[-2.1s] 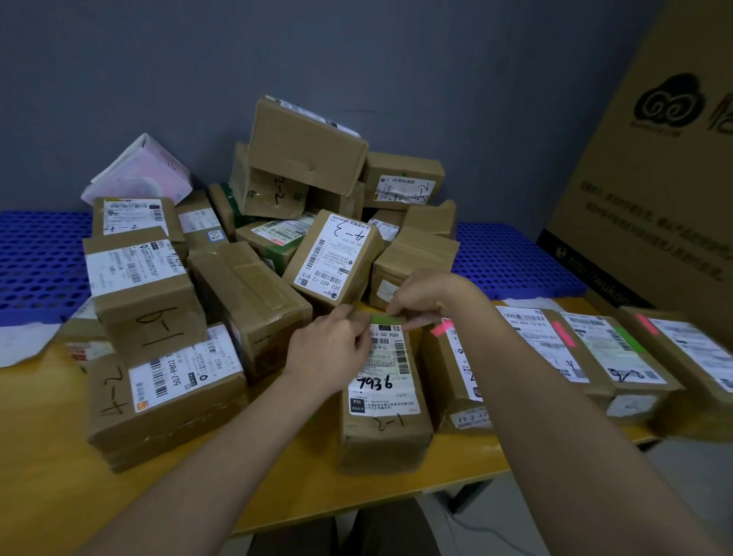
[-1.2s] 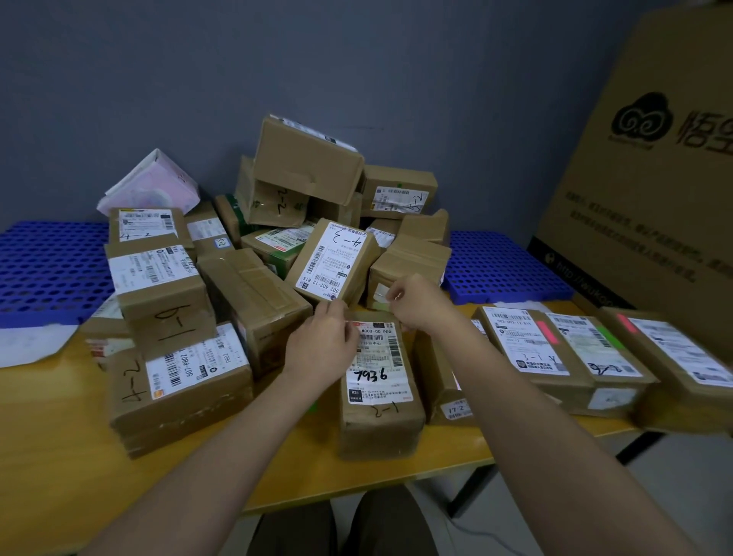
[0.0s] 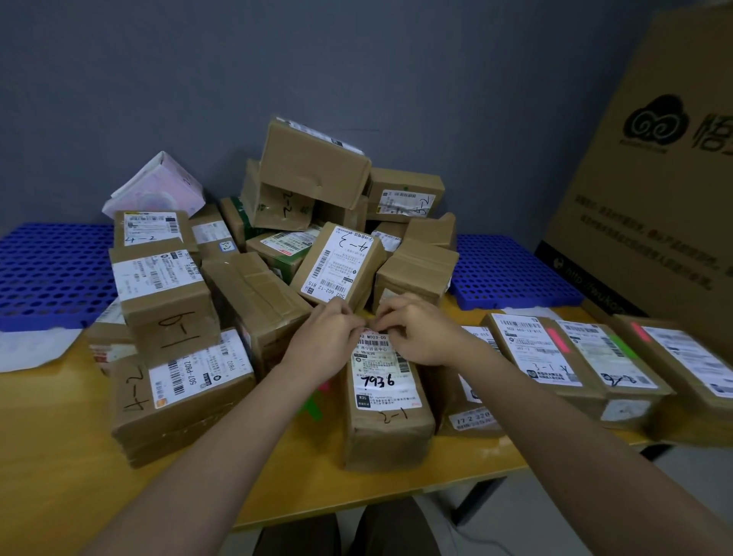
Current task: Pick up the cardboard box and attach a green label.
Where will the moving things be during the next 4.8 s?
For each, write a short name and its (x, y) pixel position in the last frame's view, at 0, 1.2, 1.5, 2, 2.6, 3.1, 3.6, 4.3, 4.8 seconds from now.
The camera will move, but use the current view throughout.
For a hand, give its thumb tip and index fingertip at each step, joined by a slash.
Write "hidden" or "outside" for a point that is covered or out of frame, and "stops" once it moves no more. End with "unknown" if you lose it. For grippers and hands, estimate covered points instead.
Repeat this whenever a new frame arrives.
faint green label strip: (365, 321) (365, 318) (314, 348) (264, 445) stops
small pad of green labels: hidden (299, 402) (299, 402) (299, 402) (304, 373) (308, 346) (338, 304) (353, 303) (345, 309)
left hand: (363, 324)/(368, 317) (352, 314)/(357, 310) (304, 332)/(306, 333) (271, 367)/(285, 371) (275, 358)/(290, 357) (308, 331)/(310, 315) (321, 301)/(331, 319) (321, 304)/(326, 307) (346, 303)/(346, 298)
right hand: (390, 326)/(368, 327) (375, 312)/(368, 307) (344, 322)/(335, 319) (320, 371)/(325, 370) (314, 406)/(312, 375) (321, 342)/(326, 341) (352, 314)/(355, 312) (355, 303)/(352, 298) (345, 317)/(344, 308)

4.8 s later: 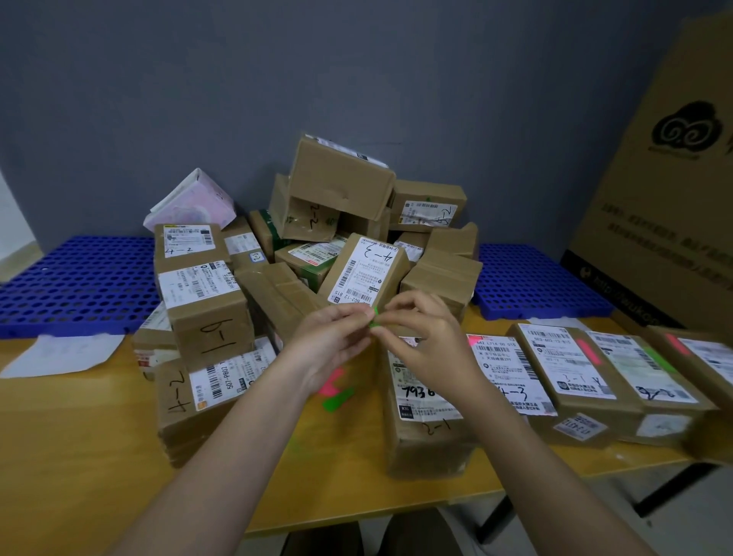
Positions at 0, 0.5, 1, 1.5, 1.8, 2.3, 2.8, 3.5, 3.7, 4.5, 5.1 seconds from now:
small pad of green labels: (374, 318) (385, 296) (382, 292) (393, 308) (389, 325) (379, 316) (389, 346) (391, 347) (390, 347) (382, 353) (382, 345)
green label strip: hidden hidden hidden hidden hidden (400, 305) (393, 325) (401, 330) stops
left hand: (375, 311)/(375, 307) (376, 296)/(383, 287) (386, 290)/(380, 278) (393, 308)/(402, 307) (393, 315)/(403, 313) (379, 326)/(377, 319) (387, 345)/(392, 345) (387, 344)/(387, 342) (386, 344)/(386, 343) (377, 349)/(382, 345) (382, 345)/(383, 351)
right hand: (375, 325)/(373, 316) (392, 306)/(393, 301) (401, 310)/(389, 293) (390, 323)/(393, 317) (400, 327)/(398, 326) (415, 303)/(412, 299) (396, 321)/(404, 316) (390, 329)/(408, 326) (410, 329)/(411, 324) (384, 324)/(414, 329) (424, 328)/(422, 332)

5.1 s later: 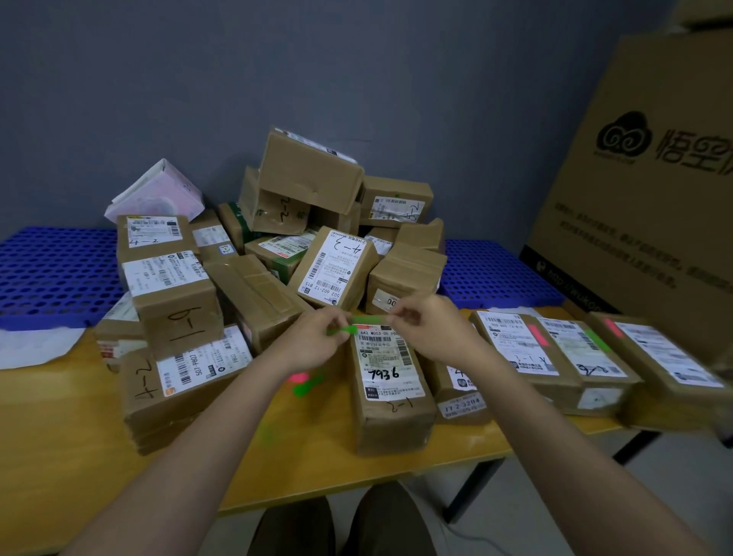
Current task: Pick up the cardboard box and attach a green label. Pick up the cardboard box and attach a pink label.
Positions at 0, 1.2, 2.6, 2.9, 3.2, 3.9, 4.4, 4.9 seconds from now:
cardboard box marked 7936: (391, 384) (564, 325) (570, 301) stops
cardboard box marked 2-3: (407, 276) (407, 276) (415, 270) (426, 268) (422, 235) (401, 198) (440, 225) (435, 259)
small pad of green labels: (348, 330) (453, 295) hidden hidden hidden (336, 347) stops
green label strip: (368, 320) (528, 271) (524, 266) stops
left hand: (349, 331)/(350, 336) (456, 296)/(449, 282) (438, 283)/(406, 271) (420, 261)/(400, 262) (404, 239)/(400, 233) (391, 191)/(392, 199) (430, 247)/(425, 188) (393, 222)/(402, 223)
right hand: (388, 314)/(387, 317) (540, 309)/(578, 267) (436, 264)/(446, 247) (439, 271)/(445, 269) (443, 237)/(446, 225) (444, 188)/(472, 198) (434, 190)/(470, 116) (456, 193)/(474, 171)

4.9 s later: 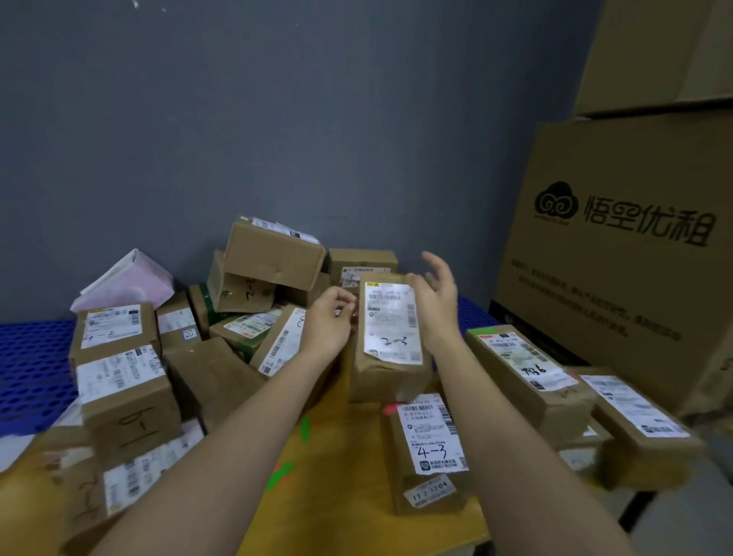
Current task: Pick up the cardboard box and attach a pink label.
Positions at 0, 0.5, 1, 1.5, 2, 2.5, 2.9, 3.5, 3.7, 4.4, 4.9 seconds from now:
cardboard box marked 2-3: (391, 335) (379, 305) (349, 361) (354, 401) stops
cardboard box marked 4-3 with a pink tab: (428, 449) (428, 449) (428, 449) (425, 455) (411, 405) (412, 394) stops
small pad of pink labels: (266, 465) (266, 465) (266, 465) (266, 465) (266, 465) (266, 465) (259, 466) (276, 406) (287, 391) (305, 378) (311, 384)
left hand: (350, 300)/(358, 301) (347, 278)/(348, 264) (337, 315)/(347, 314) (336, 365)/(331, 358) (333, 367)/(330, 359) (290, 386)/(300, 380) (248, 409)/(265, 401) (264, 389)/(274, 391) (284, 383)/(290, 383) (305, 376)/(310, 379) (311, 375)/(315, 379)
right hand: (404, 272)/(419, 250) (404, 275)/(417, 253) (379, 312)/(380, 302) (400, 497)/(402, 393) (401, 409)/(400, 375) (335, 435)/(318, 423) (273, 458)/(276, 452) (277, 400)/(282, 394) (294, 388)/(293, 376) (305, 396)/(306, 392) (320, 384)/(316, 389)

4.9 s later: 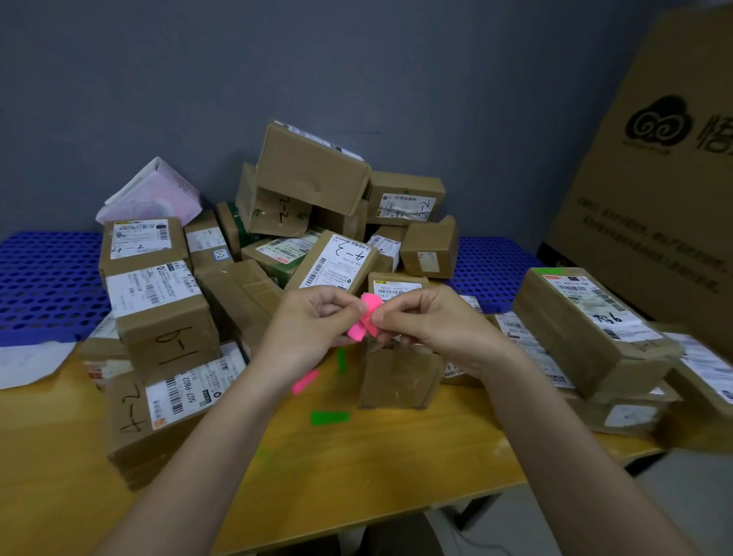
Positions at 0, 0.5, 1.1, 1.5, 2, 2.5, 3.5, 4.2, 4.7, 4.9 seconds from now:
small pad of pink labels: (365, 316) (367, 311) (372, 311) (373, 287) (371, 292) (378, 299) (382, 254) (391, 262) (402, 270) (399, 268)
left hand: (364, 307)/(369, 311) (366, 301)/(371, 302) (376, 299)/(382, 296) (365, 288)/(371, 289) (370, 288)/(373, 291) (375, 298)/(384, 297) (380, 256)/(378, 262) (385, 264)/(383, 264) (396, 270)/(395, 271) (392, 269)/(391, 271)
right hand: (374, 318)/(368, 323) (375, 318)/(368, 318) (379, 297)/(376, 284) (384, 316)/(379, 291) (389, 309)/(380, 301) (376, 318)/(377, 313) (405, 257)/(416, 264) (400, 278)/(418, 283) (414, 282)/(415, 281) (437, 264)/(433, 277)

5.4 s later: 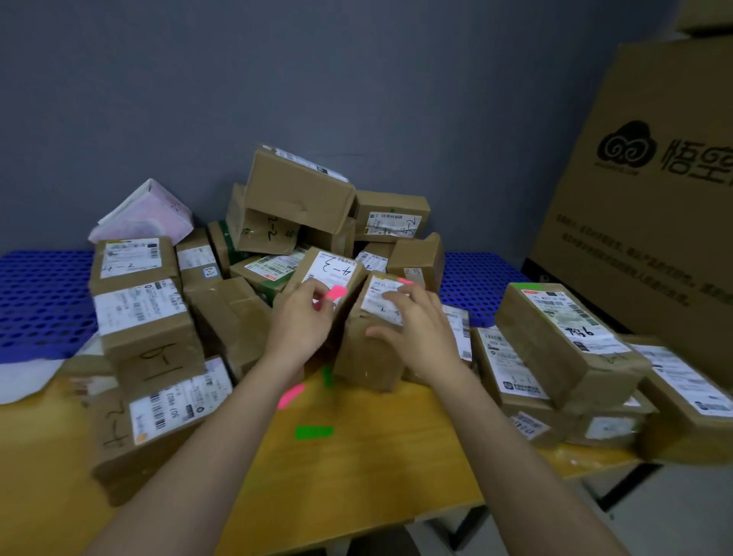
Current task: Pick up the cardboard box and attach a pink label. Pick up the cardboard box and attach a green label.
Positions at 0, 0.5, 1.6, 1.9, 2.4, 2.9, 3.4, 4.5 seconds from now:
cardboard box marked 4-3: (324, 281) (324, 281) (345, 186) (366, 238) (419, 389) (417, 438) (410, 434) (414, 424)
wide plain-sided cardboard box: (299, 189) (299, 189) (299, 189) (299, 189) (328, 277) stops
small pad of pink labels: (336, 293) (273, 423) (273, 423) (273, 423) (273, 423) hidden hidden hidden
small pad of green labels: (314, 432) (314, 432) (314, 432) (314, 432) (314, 432) (320, 434) hidden (387, 336)
left hand: (331, 288)/(329, 295) (308, 349)/(306, 337) (292, 183)/(310, 196) (290, 177)/(336, 212) (339, 284)/(342, 301) (324, 420)/(323, 409) (322, 410)/(318, 407) (375, 336)/(387, 335)
right hand: (365, 324)/(383, 287) (339, 282)/(356, 255) (373, 217)/(399, 231) (418, 233)/(430, 229) (440, 349)/(428, 348) (412, 387)/(416, 362) (386, 387)/(379, 380) (381, 347)/(381, 334)

